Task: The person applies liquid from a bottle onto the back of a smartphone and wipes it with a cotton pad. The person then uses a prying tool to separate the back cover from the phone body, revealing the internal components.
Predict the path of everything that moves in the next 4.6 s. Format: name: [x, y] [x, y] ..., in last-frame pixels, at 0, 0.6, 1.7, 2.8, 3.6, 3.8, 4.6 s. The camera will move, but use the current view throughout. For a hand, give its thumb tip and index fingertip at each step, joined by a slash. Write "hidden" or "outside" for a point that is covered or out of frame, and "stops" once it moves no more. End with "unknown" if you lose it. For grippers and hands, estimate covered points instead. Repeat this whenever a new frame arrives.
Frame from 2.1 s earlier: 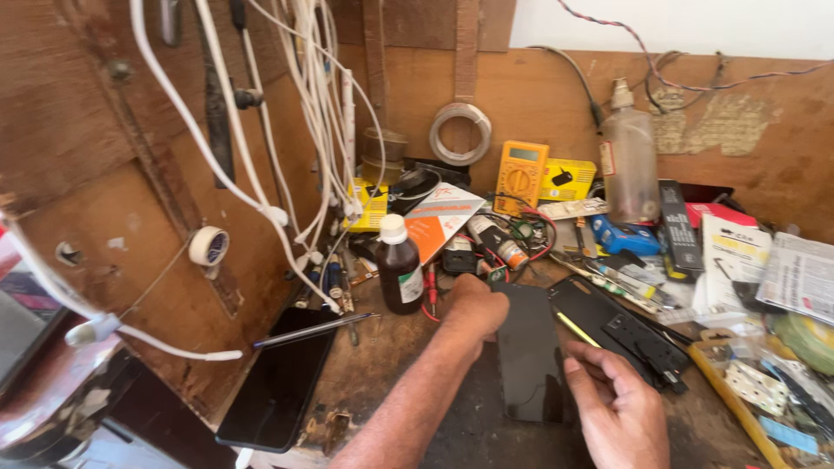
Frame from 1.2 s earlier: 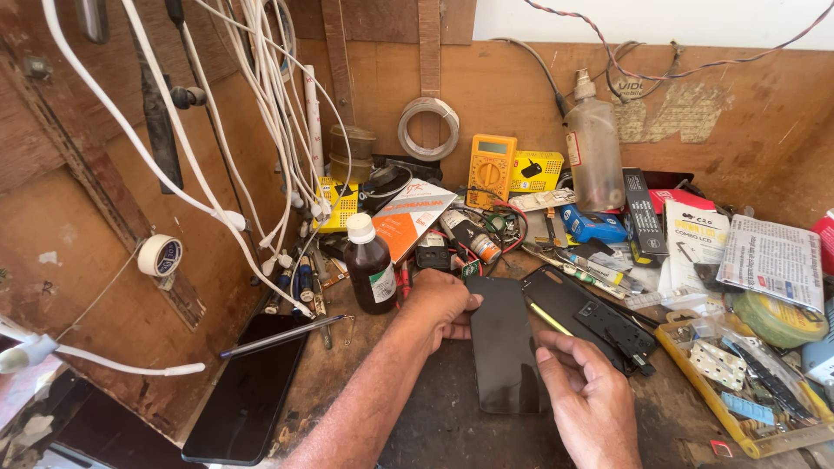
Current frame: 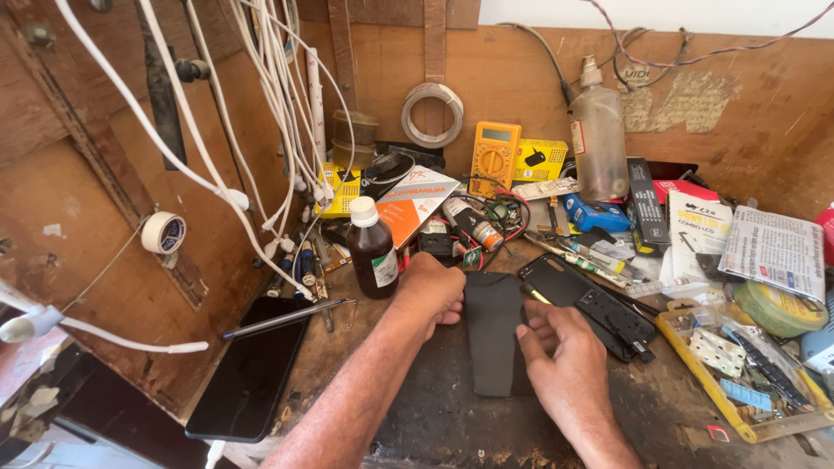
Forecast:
small brown bottle: [373, 254] [375, 236] [564, 294] [590, 324] [598, 341] [596, 331] [589, 324]
white bottle cap: [362, 210] [364, 205] [571, 250] [610, 293] [617, 285] [614, 274] [476, 251]
left hand: [456, 277]/[461, 288] [404, 239]/[351, 204] [606, 234]/[625, 222] [574, 273]/[574, 220] [645, 301]/[656, 268] [634, 294]/[620, 260] [496, 256]/[482, 238]
right hand: [524, 330]/[530, 306] [533, 321]/[540, 303] [547, 313]/[559, 261] [555, 329]/[590, 293] [560, 336]/[591, 290] [559, 336]/[590, 292] [554, 325]/[585, 296]

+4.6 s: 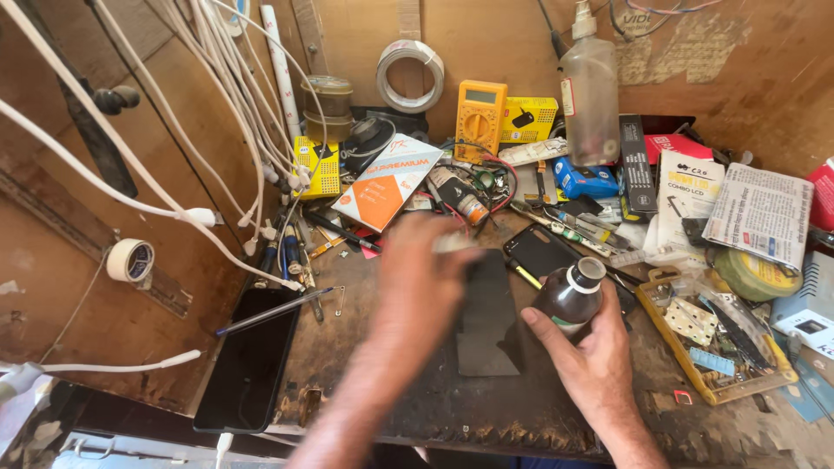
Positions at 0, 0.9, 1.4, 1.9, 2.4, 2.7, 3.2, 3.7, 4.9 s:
black smartphone: [485, 314] [489, 308] [481, 295] [455, 261] [460, 233] [464, 230] [470, 237] stops
small brown bottle: [568, 300] [592, 299] [596, 297] [593, 297] [590, 296] [588, 298] [555, 256] [502, 257] [492, 269]
white bottle cap: [451, 244] [361, 274] stops
left hand: [469, 253]/[454, 235] [500, 301]/[438, 258] [470, 277]/[461, 262] [444, 232]/[446, 221] [416, 202]/[461, 184] [408, 201]/[462, 178] [423, 208]/[474, 196] [424, 210]/[478, 198] [427, 214]/[481, 202]
right hand: [529, 313]/[560, 281] [549, 306]/[582, 279] [554, 304]/[588, 279] [551, 305]/[586, 278] [548, 305]/[581, 279] [546, 306]/[582, 276] [535, 293]/[563, 221] [533, 273]/[492, 214] [532, 266]/[483, 228]

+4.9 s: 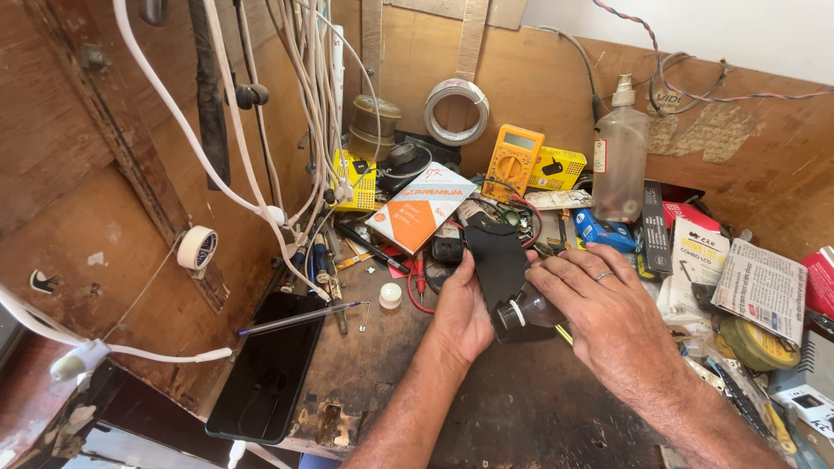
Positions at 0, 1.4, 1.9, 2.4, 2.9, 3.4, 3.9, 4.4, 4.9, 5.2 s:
black smartphone: [506, 278] [508, 279] [513, 284] [510, 286] [507, 283] [507, 280] [508, 264] [494, 252] [484, 249] [476, 248]
small brown bottle: [537, 309] [549, 294] [633, 315] [630, 331] [626, 343] stops
left hand: [464, 246]/[518, 244] [467, 245]/[525, 245] [468, 246]/[525, 242] [467, 254]/[521, 245] [469, 249]/[519, 240] [467, 242]/[524, 232] [472, 229]/[520, 213] [445, 220]/[500, 206] [435, 220]/[485, 205] [433, 221]/[474, 205]
right hand: [576, 312]/[536, 269] [569, 314]/[546, 256] [594, 331]/[633, 278] [587, 339]/[637, 299] [582, 342]/[638, 311] [579, 343]/[632, 314] [577, 343]/[628, 312] [576, 342]/[625, 312] [577, 344]/[632, 315] [579, 345]/[635, 315]

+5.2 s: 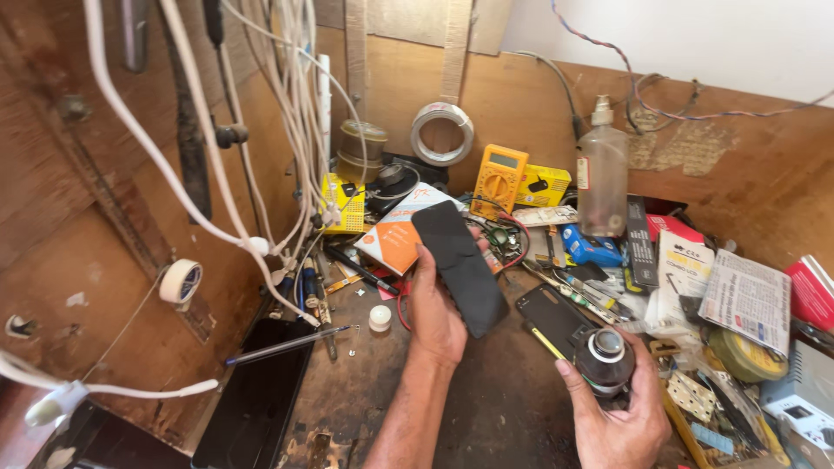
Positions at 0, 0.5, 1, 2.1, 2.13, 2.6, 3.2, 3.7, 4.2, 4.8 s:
black smartphone: [460, 268] [456, 268] [442, 261] [436, 259] [436, 259] [416, 257] [403, 263] [467, 259] [481, 297] [475, 298]
small brown bottle: [605, 361] [610, 359] [614, 363] [614, 367] [614, 367] [616, 366] [616, 367] [614, 364] [601, 328] [576, 325]
left hand: [417, 244]/[456, 226] [417, 247]/[454, 231] [405, 242]/[431, 223] [389, 224]/[433, 214] [389, 224]/[435, 214] [373, 216]/[413, 211] [363, 222]/[400, 219] [415, 224]/[468, 207] [425, 266]/[479, 249] [419, 273]/[466, 252]
right hand: [565, 362]/[618, 331] [569, 360]/[626, 328] [575, 364]/[630, 332] [577, 366]/[632, 336] [577, 366]/[631, 336] [579, 365]/[635, 335] [576, 366]/[632, 335] [577, 365]/[633, 334] [589, 355]/[615, 296] [600, 351]/[584, 290]

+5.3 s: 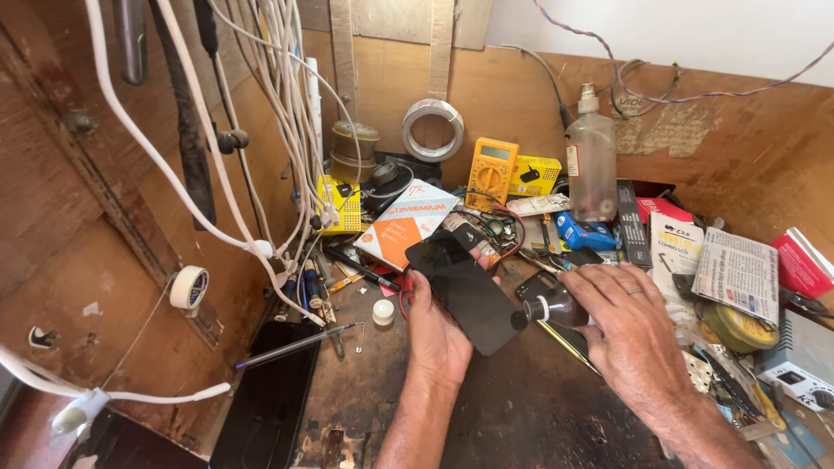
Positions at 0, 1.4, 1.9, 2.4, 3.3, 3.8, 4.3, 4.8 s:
black smartphone: [467, 292] [465, 294] [456, 315] [453, 331] [447, 352] [444, 362] [447, 363] [460, 277]
small brown bottle: [562, 307] [566, 306] [593, 351] [593, 353] [591, 356] [590, 356] [589, 355] [603, 294]
left hand: [409, 269]/[454, 246] [409, 272]/[453, 249] [398, 295]/[443, 273] [389, 312]/[441, 285] unknown
right hand: [585, 331]/[565, 274] [581, 332]/[573, 273] [558, 359]/[600, 314] [557, 361]/[601, 317] [553, 364]/[598, 318] [553, 363]/[597, 319] [554, 364]/[597, 319] [570, 313]/[613, 264]

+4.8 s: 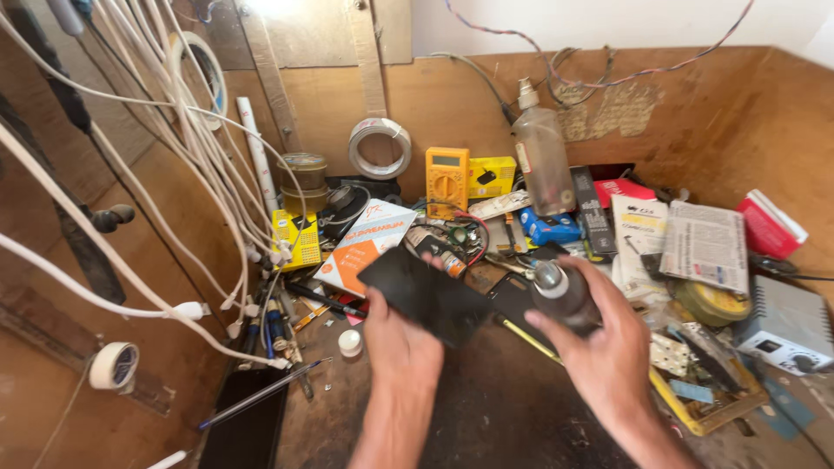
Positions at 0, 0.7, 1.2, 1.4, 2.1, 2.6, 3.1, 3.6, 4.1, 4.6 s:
black smartphone: [425, 296] [439, 259] [450, 266] [452, 267] [460, 291] [461, 300] [467, 303] [465, 305] [469, 305] [476, 306]
small brown bottle: [563, 296] [511, 238] [505, 246] [507, 246] [526, 287] [538, 293] [530, 292] [521, 293] [521, 285] [519, 272]
left hand: [368, 287]/[406, 257] [387, 238]/[429, 216] [400, 243]/[440, 224] [401, 246]/[444, 228] [415, 263]/[464, 252] [413, 266]/[463, 254] [417, 273]/[471, 263] [418, 275]/[468, 264] [419, 275]/[462, 263] [427, 277]/[471, 266]
right hand: [534, 320]/[568, 263] [529, 261]/[517, 210] [539, 255]/[504, 216] [546, 255]/[508, 218] [535, 309]/[528, 263] [548, 320]/[542, 269] [547, 316]/[531, 268] [549, 310]/[522, 264] [554, 296]/[520, 254] [553, 282]/[521, 245]

